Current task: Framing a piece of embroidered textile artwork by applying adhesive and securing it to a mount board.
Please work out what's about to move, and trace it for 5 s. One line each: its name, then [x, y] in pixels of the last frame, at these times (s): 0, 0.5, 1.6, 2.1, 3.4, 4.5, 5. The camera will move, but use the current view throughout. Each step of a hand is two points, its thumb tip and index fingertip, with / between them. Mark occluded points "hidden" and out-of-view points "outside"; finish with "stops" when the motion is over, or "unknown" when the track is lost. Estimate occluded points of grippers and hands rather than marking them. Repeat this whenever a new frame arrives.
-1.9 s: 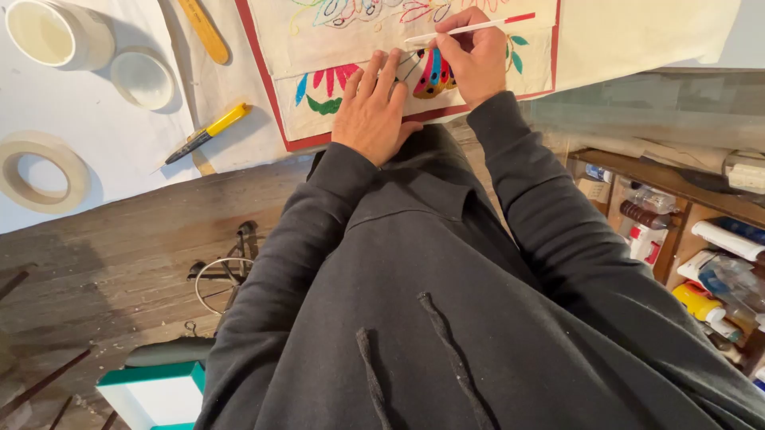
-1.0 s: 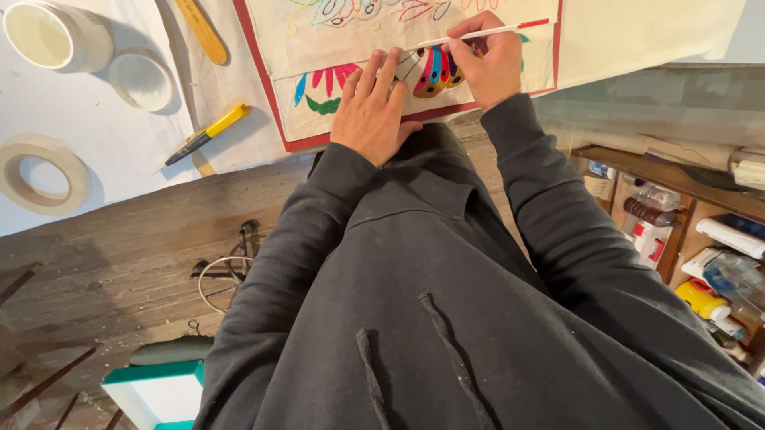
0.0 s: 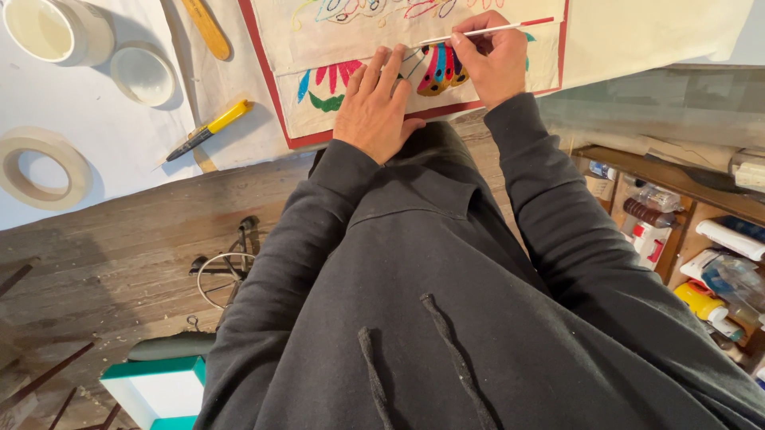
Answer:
thin white paintbrush with red end: [485, 31] [484, 30] [484, 29] [484, 28] [202, 3] hidden hidden
left hand: [417, 119]/[400, 90] [417, 120]/[399, 90] [418, 119]/[401, 88] [417, 119]/[400, 91] [344, 137]/[338, 156] [318, 145]/[309, 161] [321, 145]/[311, 161]
right hand: [456, 39]/[457, 35] [453, 39]/[457, 34] [454, 37]/[459, 34] [454, 35]/[460, 32] outside unknown

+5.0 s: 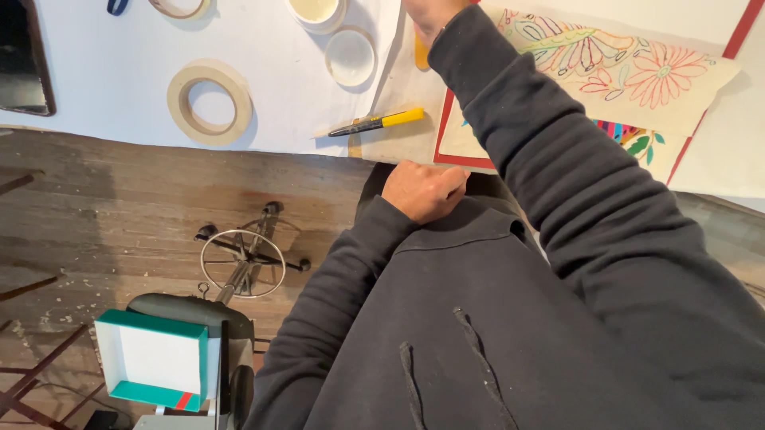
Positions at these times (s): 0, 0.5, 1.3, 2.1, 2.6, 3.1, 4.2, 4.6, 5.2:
thin white paintbrush with red end: hidden hidden hidden outside outside outside [744, 165] [718, 173] [709, 174]
left hand: [462, 175]/[447, 185] [482, 186]/[470, 192] [466, 189]/[457, 194] [451, 185]/[440, 190] [452, 185]/[439, 192] [454, 190]/[448, 193] [613, 217]/[633, 188] [625, 209]/[640, 179] [629, 207]/[641, 177]

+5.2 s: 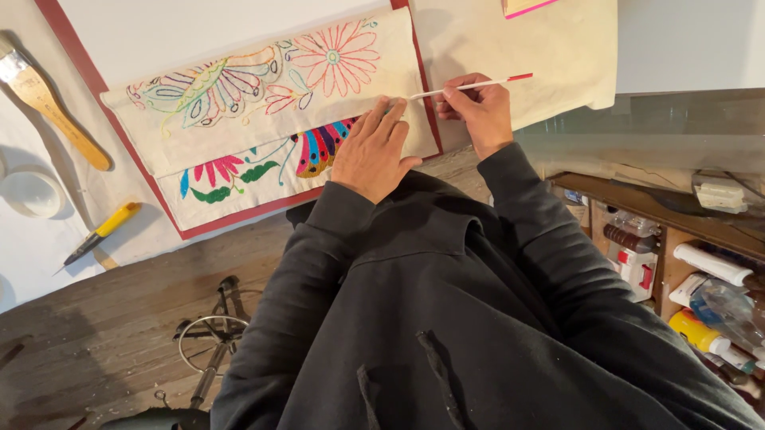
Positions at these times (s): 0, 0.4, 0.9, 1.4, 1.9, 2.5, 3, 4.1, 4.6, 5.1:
thin white paintbrush with red end: [471, 86] [471, 85] [471, 86] [471, 86] [471, 88] [474, 88] [485, 73] outside outside outside
left hand: [417, 159]/[400, 129] [417, 157]/[402, 127] [417, 156]/[402, 127] [417, 154]/[401, 128] [417, 152]/[400, 127] [415, 152]/[399, 125] [414, 153]/[397, 123] [206, 251]/[202, 275] [187, 252]/[182, 273] [193, 247]/[187, 267]
right hand: [450, 92]/[449, 87] [450, 89]/[449, 87] [449, 90]/[448, 88] [448, 92]/[448, 88] [448, 95]/[447, 88] [453, 94]/[452, 87] [475, 77]/[465, 68] outside unknown

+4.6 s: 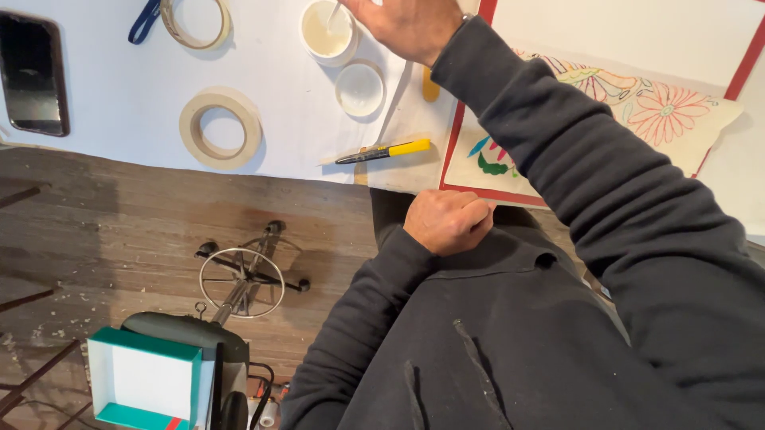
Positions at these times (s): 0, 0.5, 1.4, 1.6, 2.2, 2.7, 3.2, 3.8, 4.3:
thin white paintbrush with red end: [343, 13] [362, 22] [583, 45] outside [726, 197] [719, 193] [720, 192] [722, 190] [726, 190]
left hand: [487, 203]/[470, 217] [488, 200]/[472, 214] [527, 223]/[512, 229] [576, 232]/[551, 226] [634, 251]/[631, 237] [647, 266]/[632, 256] [646, 272]/[623, 259] stops

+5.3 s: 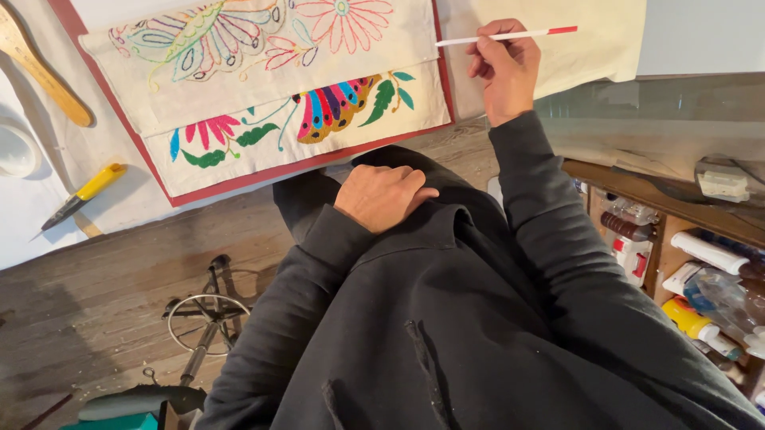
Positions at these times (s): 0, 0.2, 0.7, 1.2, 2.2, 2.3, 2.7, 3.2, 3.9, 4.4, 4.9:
thin white paintbrush with red end: [506, 37] [496, 23] [372, 75] [367, 72] [371, 73] [372, 74] [372, 72] [371, 74] [376, 66] [371, 65] [375, 57]
left hand: [433, 189]/[407, 185] [432, 189]/[409, 186] [368, 201]/[360, 215] [346, 210]/[341, 222] stops
right hand: [484, 45]/[485, 33] [469, 35]/[470, 22] [349, 89]/[348, 79] [344, 90]/[343, 81] [348, 88]/[345, 82] [348, 89]/[345, 82] [349, 88]/[346, 81] [348, 89]/[345, 82] [353, 83]/[351, 72] [346, 81]/[350, 76] [352, 70]/[353, 67]

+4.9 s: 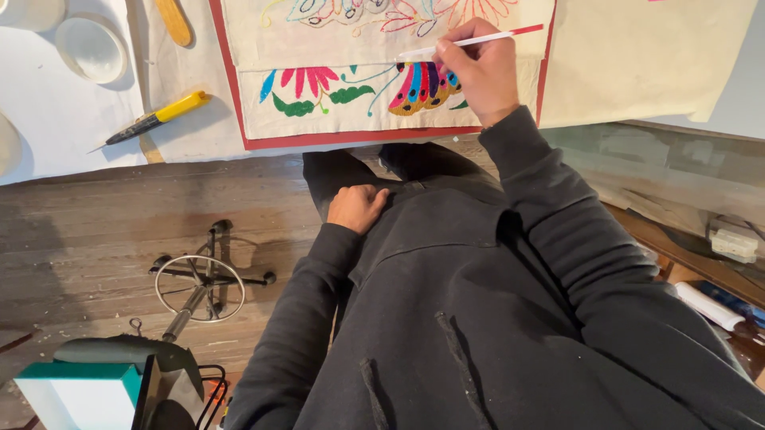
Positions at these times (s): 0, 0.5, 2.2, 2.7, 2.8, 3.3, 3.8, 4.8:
thin white paintbrush with red end: [471, 41] [408, 21] outside outside outside outside outside outside
left hand: [383, 193]/[372, 205] [379, 192]/[371, 204] [322, 194]/[319, 210] [293, 187]/[286, 208] [292, 187]/[283, 208] [281, 187]/[278, 206] [278, 184]/[276, 204] [275, 97]/[269, 87]
right hand: [444, 48]/[445, 46] [382, 31]/[378, 23] outside outside outside outside outside [575, 96]/[577, 91]

